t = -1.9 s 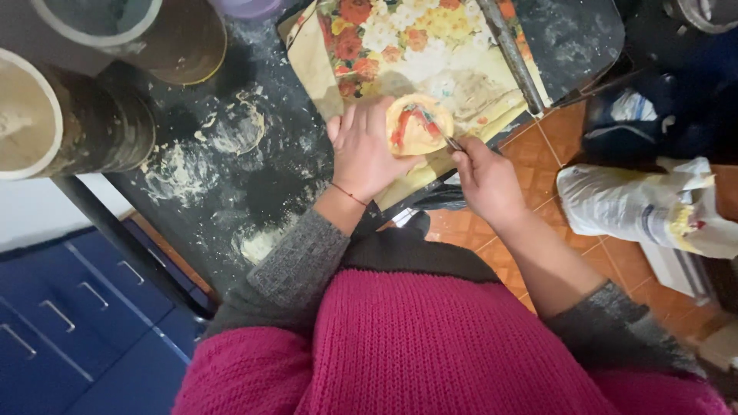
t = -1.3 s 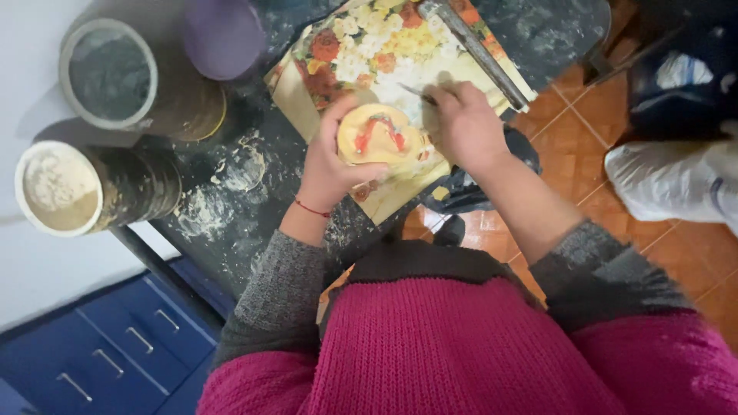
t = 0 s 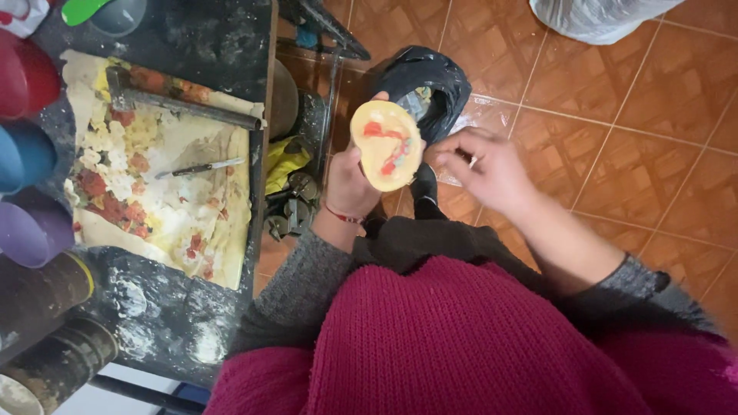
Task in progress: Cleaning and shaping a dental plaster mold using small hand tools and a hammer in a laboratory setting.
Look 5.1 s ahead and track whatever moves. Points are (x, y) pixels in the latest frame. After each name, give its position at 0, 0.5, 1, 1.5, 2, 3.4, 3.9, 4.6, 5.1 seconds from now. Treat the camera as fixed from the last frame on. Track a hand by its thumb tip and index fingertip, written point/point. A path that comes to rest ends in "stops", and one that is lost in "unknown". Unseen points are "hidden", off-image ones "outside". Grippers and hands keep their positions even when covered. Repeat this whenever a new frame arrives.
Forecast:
yellow plaster dental mold: (386, 144) (331, 170) (213, 222) (167, 257) (190, 235) (151, 273) (133, 268) (171, 222) (176, 200)
metal hammer: (179, 104) (179, 104) (179, 104) (179, 104) (179, 104) (179, 104) (179, 104) (160, 109) (148, 96)
pink denture plate: (389, 144) (336, 169) (215, 221) (169, 257) (191, 236) (156, 273) (164, 247) (171, 223) (176, 202)
left hand: (359, 145)/(386, 98) (300, 187)/(326, 113) (165, 246)/(202, 171) (127, 273)/(152, 210) (147, 244)/(174, 190) (140, 302)/(143, 225) (153, 288)/(114, 232) (162, 229)/(158, 205) (163, 199)/(149, 180)
right hand: (443, 156)/(442, 148) (353, 197)/(365, 181) (283, 179)/(290, 181) (194, 253)/(173, 247) (315, 182)/(312, 175) (196, 245)/(188, 237) (174, 254)/(173, 251) (231, 132)/(227, 113) (219, 123)/(214, 105)

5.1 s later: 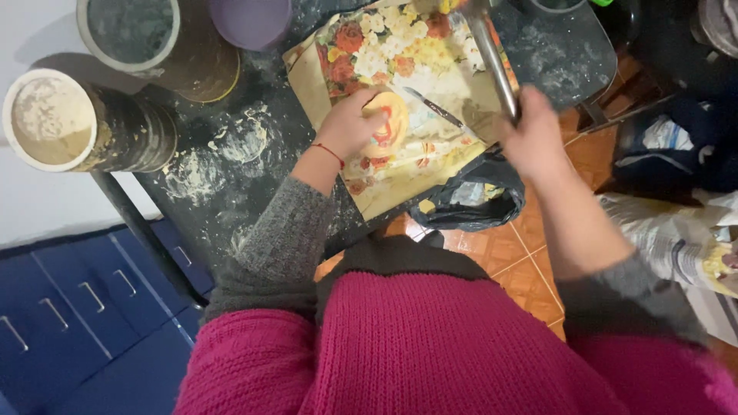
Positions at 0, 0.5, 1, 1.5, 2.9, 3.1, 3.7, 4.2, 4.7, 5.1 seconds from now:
yellow plaster dental mold: (386, 123) (392, 123) (388, 122) (391, 124) (349, 136) (352, 129) (437, 147) (503, 146) (386, 126) (391, 123)
metal hammer: (490, 55) (452, 125) (426, 150) (431, 142) (487, 81) (487, 81) (487, 81) (487, 81) (478, 64) (495, 89)
pink denture plate: (384, 124) hidden hidden hidden (345, 128) (345, 129) (440, 150) (409, 134) (385, 121) (389, 122)
left hand: (385, 115)/(381, 90) (379, 89)/(368, 105) (378, 93)/(369, 101) (377, 93)/(369, 111) (352, 82)/(377, 117) (345, 83)/(370, 87) (430, 155)/(430, 130) (473, 168)/(480, 172) (381, 125)/(365, 97) (388, 123)/(377, 103)
right hand: (499, 117)/(511, 105) (457, 176)/(462, 184) (445, 182)/(459, 176) (452, 172)/(463, 176) (399, 137)/(384, 123) (426, 132)/(411, 115) (502, 222)/(508, 211) (519, 212)/(517, 208) (489, 110)/(501, 78) (500, 136)/(497, 142)

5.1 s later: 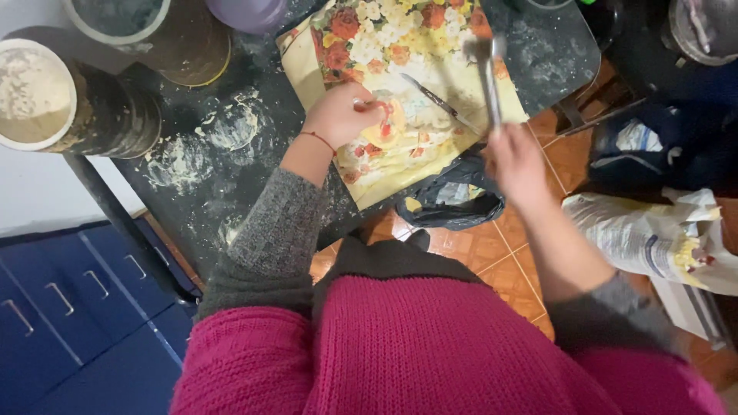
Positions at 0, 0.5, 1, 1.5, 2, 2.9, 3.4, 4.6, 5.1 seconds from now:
yellow plaster dental mold: (383, 119) (385, 118) (383, 123) (386, 125) (380, 126) (380, 123) (379, 128) (369, 131) (408, 133)
metal hammer: (489, 88) (431, 161) (437, 142) (427, 164) (424, 159) (432, 162) (430, 168) (476, 66) (476, 66)
pink denture plate: (381, 118) hidden hidden hidden hidden hidden hidden (360, 120) (400, 131)
left hand: (380, 118)/(369, 97) (371, 86)/(363, 98) (370, 88)/(364, 105) (368, 89)/(363, 105) (367, 87)/(363, 104) (363, 88)/(360, 102) (363, 86)/(358, 103) (363, 108)/(374, 113) (409, 146)/(402, 107)
right hand: (492, 136)/(488, 142) (458, 180)/(460, 193) (444, 177)/(457, 182) (441, 189)/(456, 193) (439, 189)/(454, 189) (445, 191)/(459, 190) (440, 190)/(451, 188) (489, 227)/(481, 235) (476, 225)/(472, 226)

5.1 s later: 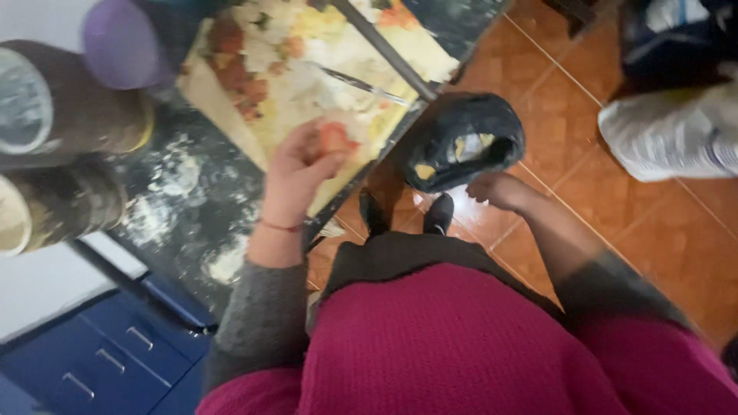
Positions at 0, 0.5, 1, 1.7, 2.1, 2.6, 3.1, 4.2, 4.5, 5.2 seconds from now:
yellow plaster dental mold: (334, 143) (314, 157) (268, 188) (294, 174) (290, 154) hidden hidden (258, 133) stops
pink denture plate: (333, 138) (352, 161) (327, 167) (350, 154) (362, 151) (320, 128) (309, 147) (422, 173) (460, 162) (458, 169)
left hand: (337, 158)/(321, 118) (314, 170)/(315, 154) (321, 209)/(292, 130) (337, 195)/(323, 133) (294, 151)/(313, 116) (294, 139)/(281, 121) (314, 167)/(299, 139) (418, 178)/(422, 161) (461, 172)/(464, 159) (459, 212)/(472, 178)
right hand: (470, 192)/(468, 193) (373, 133)/(360, 176) (337, 172)/(343, 186) (361, 163)/(357, 185) (378, 154)/(376, 172) (388, 120)/(387, 133) (362, 112)/(350, 70) (451, 154)/(451, 165) (502, 150)/(504, 155) (483, 184)/(469, 193)

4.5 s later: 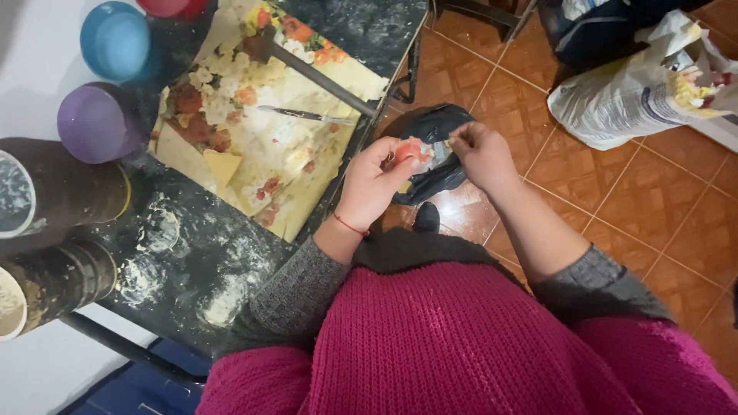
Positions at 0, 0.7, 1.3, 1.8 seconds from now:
pink denture plate: (413, 154) (410, 159) (281, 322) outside
left hand: (414, 161)/(414, 149) (412, 191)/(410, 153) (266, 368)/(265, 361) outside
right hand: (453, 139)/(457, 143) (433, 165)/(425, 178) (306, 322)/(315, 319) (312, 341)/(311, 320)

